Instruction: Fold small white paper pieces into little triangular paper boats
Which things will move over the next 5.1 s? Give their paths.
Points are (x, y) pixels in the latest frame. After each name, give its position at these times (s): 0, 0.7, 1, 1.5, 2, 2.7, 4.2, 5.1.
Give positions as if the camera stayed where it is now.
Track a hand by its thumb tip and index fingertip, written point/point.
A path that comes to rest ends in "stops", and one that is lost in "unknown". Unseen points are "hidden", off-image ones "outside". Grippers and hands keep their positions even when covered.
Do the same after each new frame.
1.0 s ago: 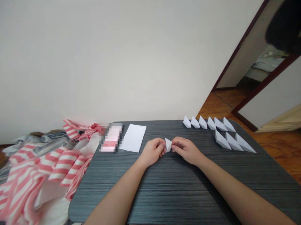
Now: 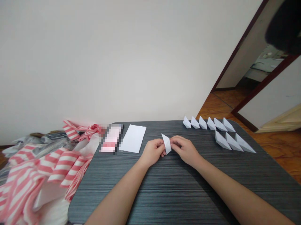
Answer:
white paper boat: (167, 144) (167, 146) (168, 146) (167, 145) (167, 146) (165, 143) (211, 142) (212, 141)
left hand: (166, 145)/(169, 148) (166, 147)/(170, 148) (166, 147)/(170, 148) (167, 148)/(169, 145) (169, 149)/(170, 148) (163, 144)/(168, 142) (163, 144)/(166, 142) (162, 145)/(165, 143)
right hand: (173, 144)/(169, 146) (172, 147)/(170, 149) (172, 147)/(170, 150) (172, 148)/(169, 149) (173, 147)/(169, 148) (173, 147)/(170, 148) (218, 151)/(217, 151) (221, 152)/(222, 146)

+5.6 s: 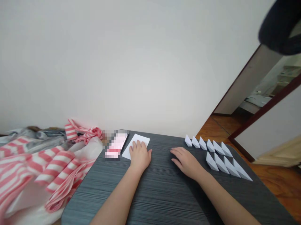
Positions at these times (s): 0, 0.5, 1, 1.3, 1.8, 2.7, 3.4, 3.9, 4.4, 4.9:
white paper sheet: (137, 143) (138, 142) (138, 140) (157, 139) (171, 154) (172, 159) (173, 155) (174, 160) (174, 161) (177, 166)
left hand: (151, 149)/(145, 143) (148, 147)/(144, 146) (142, 142)/(141, 145) (149, 138)/(151, 140) (164, 151)/(164, 149) (166, 153)/(164, 146) (167, 152)/(166, 154) (169, 156)/(169, 157) (169, 157)/(169, 159) (170, 159)/(168, 163)
right hand: (174, 160)/(170, 153) (174, 162)/(170, 155) (175, 162)/(171, 156) (177, 157)/(173, 149) (179, 155)/(176, 154) (184, 153)/(178, 148) (180, 155)/(177, 149) (179, 156)/(176, 153) (179, 157)/(174, 156) (175, 156)/(173, 158)

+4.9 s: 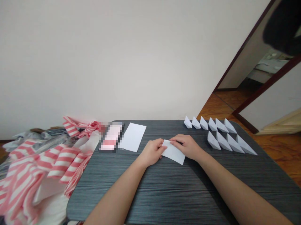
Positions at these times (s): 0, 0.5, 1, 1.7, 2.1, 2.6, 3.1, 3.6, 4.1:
white paper sheet: (174, 153) (175, 156) (176, 158) (171, 149) (169, 147) (165, 137) (164, 137) (169, 143) (171, 148)
left hand: (166, 147)/(164, 150) (168, 148)/(166, 151) (168, 150)/(166, 152) (163, 142)/(164, 143) (161, 138)/(162, 140) (163, 140)/(164, 146) (161, 139)/(162, 144) (165, 143)/(166, 148) (167, 146)/(166, 152)
right hand: (172, 143)/(170, 144) (169, 144)/(168, 145) (170, 144)/(168, 146) (175, 142)/(175, 148) (176, 142)/(178, 149) (175, 140)/(175, 146) (174, 141)/(175, 150) (175, 141)/(177, 149) (179, 137)/(180, 146)

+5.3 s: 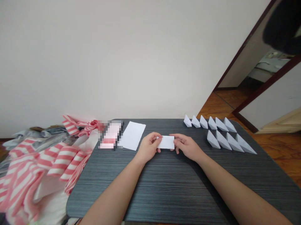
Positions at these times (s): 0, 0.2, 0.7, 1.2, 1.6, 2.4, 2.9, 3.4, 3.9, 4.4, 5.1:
white paper sheet: (166, 142) (167, 143) (165, 146) (166, 148) (166, 148) (167, 151) (168, 147) (168, 147) (167, 144) stops
left hand: (162, 139)/(162, 138) (163, 139)/(163, 138) (165, 142)/(165, 139) (165, 142)/(165, 145) (165, 142)/(165, 145) (166, 143)/(167, 148) (162, 139)/(163, 144) (163, 140)/(163, 145) (161, 137)/(163, 141) stops
right hand: (174, 140)/(169, 136) (173, 142)/(169, 138) (172, 144)/(168, 145) (171, 144)/(172, 150) (171, 144)/(172, 151) (171, 144)/(174, 153) (175, 141)/(177, 149) (175, 141)/(176, 149) (175, 140)/(176, 150) (174, 139)/(173, 147) (173, 145)/(169, 141)

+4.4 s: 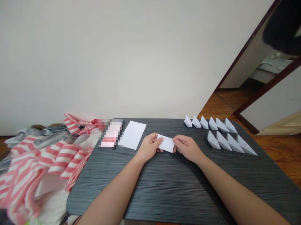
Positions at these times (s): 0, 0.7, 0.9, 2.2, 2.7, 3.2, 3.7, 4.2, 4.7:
left hand: (163, 138)/(164, 140) (163, 138)/(163, 142) (164, 139)/(164, 143) (166, 142)/(163, 145) (166, 142)/(163, 145) (165, 142)/(163, 145) (165, 141)/(162, 146) (168, 144)/(164, 147) (168, 145)/(167, 144)
right hand: (174, 139)/(173, 147) (173, 145)/(169, 141) (173, 143)/(170, 141) (173, 142)/(175, 151) (173, 142)/(175, 152) (173, 142)/(175, 151) (172, 144)/(173, 151) stops

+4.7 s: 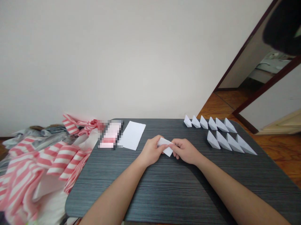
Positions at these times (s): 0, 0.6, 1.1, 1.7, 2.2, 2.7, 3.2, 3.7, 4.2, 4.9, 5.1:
white paper sheet: (166, 146) (166, 146) (166, 145) (164, 145) (163, 142) (169, 140) (167, 146) stops
left hand: (168, 145)/(166, 144) (167, 145)/(165, 146) (166, 143)/(166, 145) (167, 144)/(164, 140) (163, 139)/(160, 134) (166, 141)/(168, 140) (166, 144)/(166, 147) (165, 142)/(165, 142) (162, 138)/(165, 140) (165, 141)/(164, 142) (165, 142)/(164, 143)
right hand: (170, 146)/(173, 153) (172, 145)/(174, 152) (172, 144)/(175, 151) (172, 144)/(174, 151) (177, 140)/(170, 136) (176, 139)/(173, 141) (172, 144)/(168, 143) (174, 143)/(168, 141) (175, 145)/(166, 141) (174, 140)/(174, 148) (175, 140)/(175, 148)

